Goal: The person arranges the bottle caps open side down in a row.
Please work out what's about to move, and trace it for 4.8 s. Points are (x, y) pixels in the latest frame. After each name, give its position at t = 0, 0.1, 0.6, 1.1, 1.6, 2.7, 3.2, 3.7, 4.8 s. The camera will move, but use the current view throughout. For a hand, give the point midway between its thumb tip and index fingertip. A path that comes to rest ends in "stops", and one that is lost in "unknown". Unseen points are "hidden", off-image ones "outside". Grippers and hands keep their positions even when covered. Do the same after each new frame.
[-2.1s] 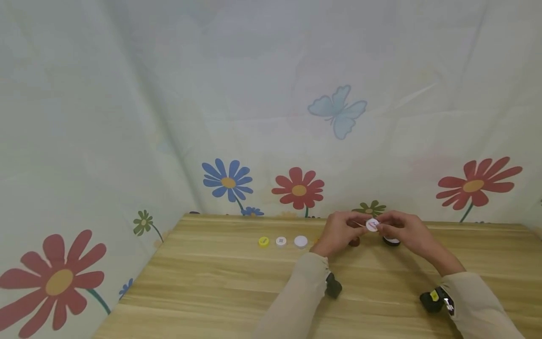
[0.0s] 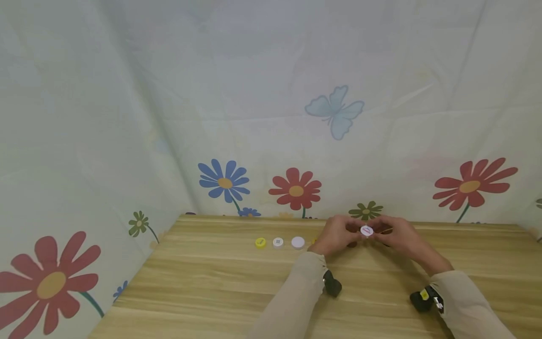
white bottle cap with printed logo: (367, 231) (367, 231) (368, 234) (368, 235) (368, 237) (370, 242) stops
black bottle cap: hidden hidden hidden hidden hidden hidden (393, 239) (393, 238) (387, 227)
left hand: (359, 230) (359, 230) (360, 233) (361, 235) (361, 236) (363, 234) (376, 233) (380, 236) (376, 226)
right hand: (360, 230) (361, 230) (361, 232) (360, 233) (360, 236) (367, 229) (381, 230) (385, 234) (383, 224)

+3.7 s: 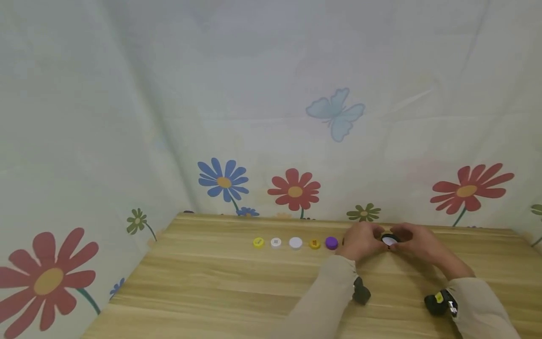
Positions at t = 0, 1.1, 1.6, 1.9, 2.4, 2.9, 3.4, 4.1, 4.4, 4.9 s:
black bottle cap: (390, 240) (384, 230) (384, 226) (385, 225) (385, 226) (385, 226) (383, 226) (384, 227) (384, 229) (383, 232)
left hand: (378, 238) (373, 228) (373, 224) (373, 223) (373, 224) (375, 225) (374, 225) (374, 227) stops
right hand: (382, 236) (381, 226) (380, 225) (380, 225) (381, 224) (381, 223) (380, 224) (379, 226) (377, 228) (377, 232)

